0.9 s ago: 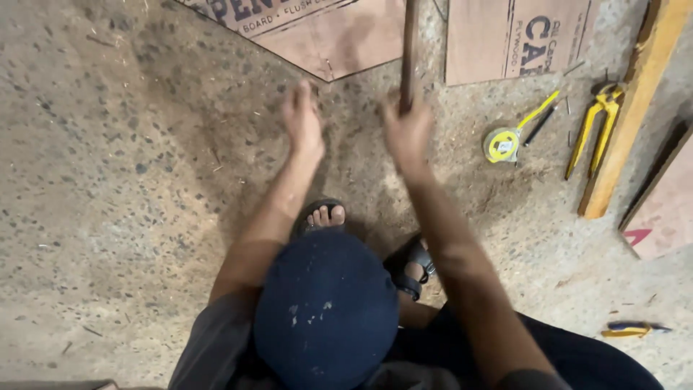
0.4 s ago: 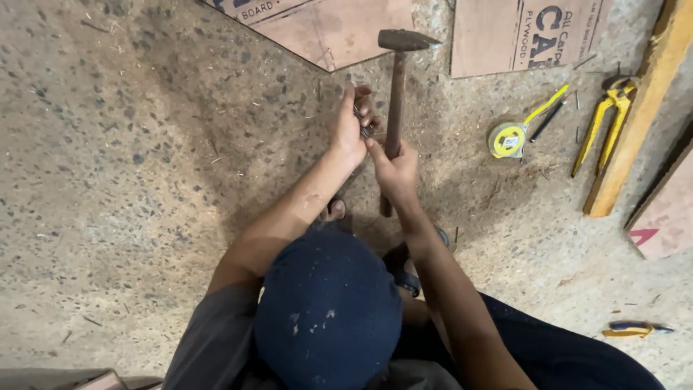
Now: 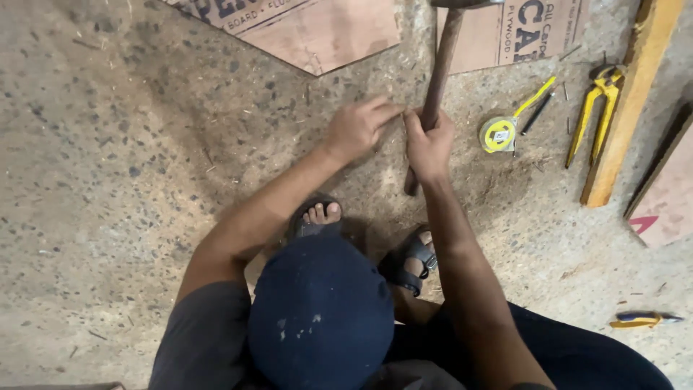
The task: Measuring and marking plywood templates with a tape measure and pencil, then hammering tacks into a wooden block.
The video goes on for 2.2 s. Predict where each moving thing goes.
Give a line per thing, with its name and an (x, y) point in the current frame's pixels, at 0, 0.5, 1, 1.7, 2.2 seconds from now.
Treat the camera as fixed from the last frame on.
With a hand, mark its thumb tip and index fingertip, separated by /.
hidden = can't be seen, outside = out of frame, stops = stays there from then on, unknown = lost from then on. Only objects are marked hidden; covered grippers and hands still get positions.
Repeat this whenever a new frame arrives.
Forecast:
hammer with wooden handle: (436, 87) (416, 97) (425, 95) (416, 98) (417, 75)
single small nail: (403, 110) (392, 20) (388, 25) (382, 31) (382, 31)
left hand: (398, 114)/(404, 105) (387, 27)/(386, 14) (379, 32)/(377, 25) (375, 78)/(390, 81) (385, 95)/(387, 90)
right hand: (409, 109)/(410, 118) (415, 115)/(399, 126) (417, 119)/(403, 135) (390, 125)/(393, 125) (396, 96)/(397, 101)

